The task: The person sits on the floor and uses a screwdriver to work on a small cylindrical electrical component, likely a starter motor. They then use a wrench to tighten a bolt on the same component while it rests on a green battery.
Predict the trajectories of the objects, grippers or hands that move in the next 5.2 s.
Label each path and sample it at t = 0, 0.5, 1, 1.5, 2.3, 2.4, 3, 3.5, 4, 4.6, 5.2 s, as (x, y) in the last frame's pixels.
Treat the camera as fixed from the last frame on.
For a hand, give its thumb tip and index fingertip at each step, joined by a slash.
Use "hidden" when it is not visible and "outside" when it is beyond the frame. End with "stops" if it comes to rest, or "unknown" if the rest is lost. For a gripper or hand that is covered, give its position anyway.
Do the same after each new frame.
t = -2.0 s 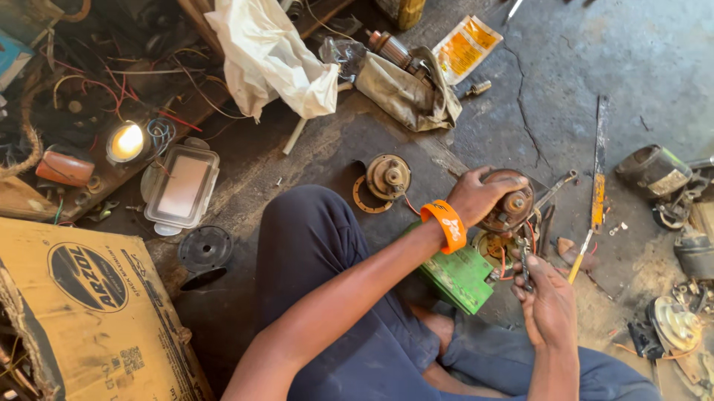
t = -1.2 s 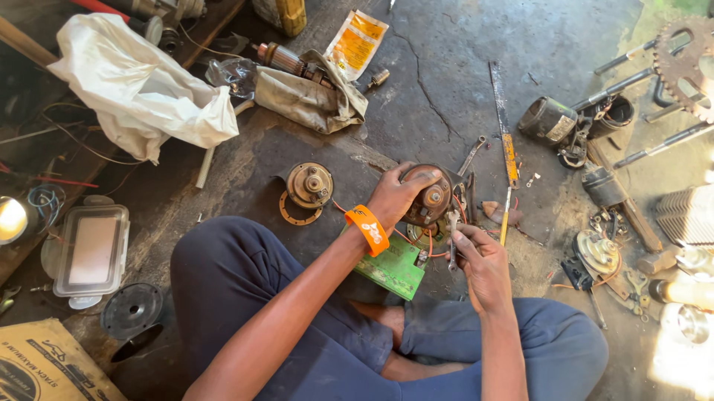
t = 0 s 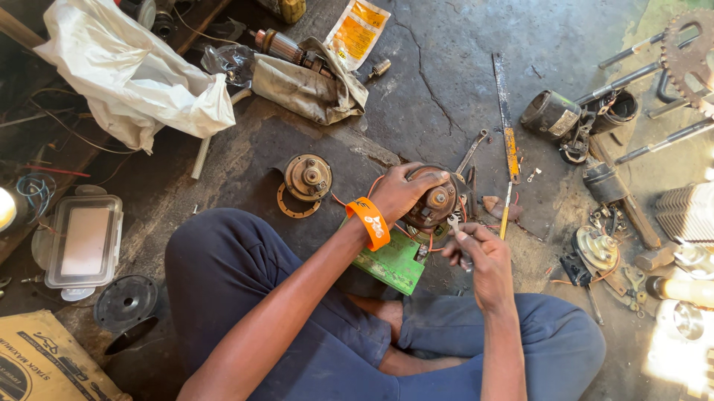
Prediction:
rusty round electric horn: (433, 196) (433, 201) (429, 196) (431, 197) (440, 209) (440, 212) (449, 211) (426, 208) (420, 202) (420, 205) (419, 208)
small open-ended wrench: (460, 243) (461, 244) (454, 241) (444, 243) (467, 239) (463, 237) (469, 240) (446, 244) (474, 237) (439, 247) (458, 245)
brass-colored round horn body: (308, 177) (308, 177) (308, 177) (308, 177) (308, 177) (308, 177) (280, 194) (244, 198) stops
left hand: (443, 176)/(441, 177) (446, 185)/(446, 185) (441, 174)/(438, 176) (442, 178)/(430, 171) (451, 188)/(440, 190) (446, 184)/(434, 187) (283, 188)/(288, 160) (437, 213)/(426, 181) (432, 197)/(420, 178) (433, 201)/(415, 183) (432, 204)/(420, 181)
right hand: (462, 235)/(452, 234) (461, 233)/(450, 234) (455, 232)/(444, 233) (449, 231)/(439, 230) (471, 220)/(454, 225) (468, 217)/(451, 223) (478, 213)/(460, 212) (453, 216)/(434, 223) (475, 231)/(457, 226) (442, 239)/(431, 241) (463, 239)/(449, 243)

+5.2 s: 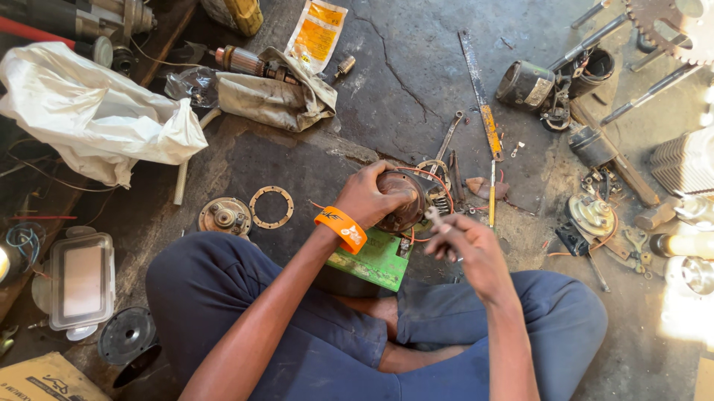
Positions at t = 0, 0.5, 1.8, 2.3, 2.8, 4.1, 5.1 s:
small open-ended wrench: (444, 232) (423, 242) (437, 225) stops
right hand: (447, 225)/(435, 231) (422, 234)/(416, 234) (428, 222)/(431, 208) (426, 221)/(432, 216) (426, 221)/(429, 215) stops

